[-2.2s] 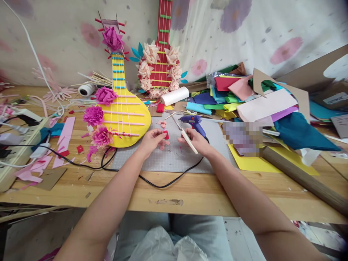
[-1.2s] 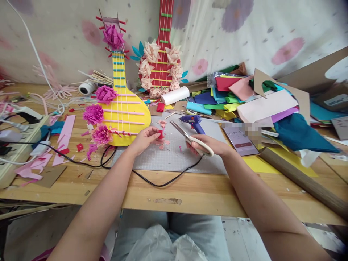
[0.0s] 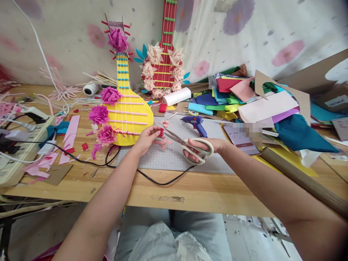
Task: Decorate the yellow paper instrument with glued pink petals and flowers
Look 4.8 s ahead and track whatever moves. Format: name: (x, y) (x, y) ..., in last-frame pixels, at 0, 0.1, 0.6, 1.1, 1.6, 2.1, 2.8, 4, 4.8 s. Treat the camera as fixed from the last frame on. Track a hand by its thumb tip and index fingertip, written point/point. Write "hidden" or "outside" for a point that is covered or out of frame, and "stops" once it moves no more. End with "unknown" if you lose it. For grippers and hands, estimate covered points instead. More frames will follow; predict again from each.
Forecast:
white-handled scissors: (186, 145) (186, 145) (186, 145) (186, 143) (186, 142) (188, 140) (189, 143) (189, 141) (179, 142)
small folded red paper piece: (161, 133) (161, 132) (161, 132) (161, 132) (162, 133) (163, 134) (162, 133) (163, 135) (168, 138)
left hand: (162, 132)/(162, 130) (162, 132)/(161, 129) (162, 132)/(162, 129) (163, 132)/(162, 130) (164, 133)/(162, 131) (165, 134)/(163, 132) (164, 133)/(162, 130) (165, 134)/(163, 132) (170, 140)/(168, 138)
right hand: (188, 140)/(187, 157) (188, 139)/(187, 157) (187, 139)/(187, 157) (187, 139)/(187, 156) (187, 138)/(188, 154) (189, 138)/(192, 151) (191, 139)/(192, 153) (192, 141)/(194, 151) (176, 153)/(182, 145)

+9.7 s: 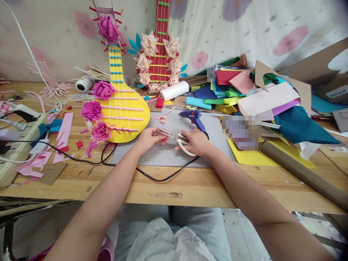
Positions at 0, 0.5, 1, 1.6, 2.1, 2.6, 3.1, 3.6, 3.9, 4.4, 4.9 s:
left hand: (168, 136)/(166, 135) (167, 135)/(165, 134) (167, 135)/(165, 134) (167, 134)/(163, 128) stops

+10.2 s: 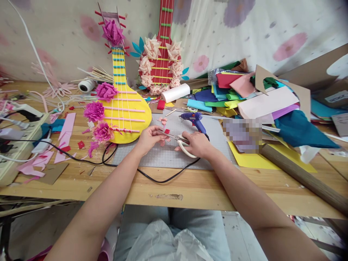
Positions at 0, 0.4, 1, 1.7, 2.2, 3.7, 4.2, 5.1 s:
left hand: (169, 137)/(165, 131) (168, 136)/(164, 130) (168, 135)/(163, 130) (167, 135)/(163, 129) (166, 135)/(161, 123) (168, 136)/(162, 128) stops

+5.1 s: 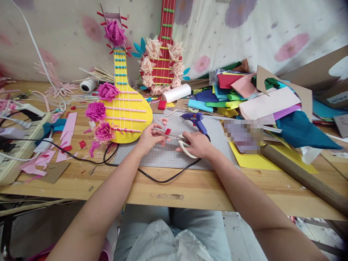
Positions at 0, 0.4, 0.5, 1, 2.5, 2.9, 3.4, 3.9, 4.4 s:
left hand: (168, 137)/(162, 129) (168, 137)/(162, 129) (168, 137)/(162, 129) (168, 137)/(163, 129) (168, 136)/(162, 129) (167, 136)/(160, 128) (167, 135)/(158, 128) stops

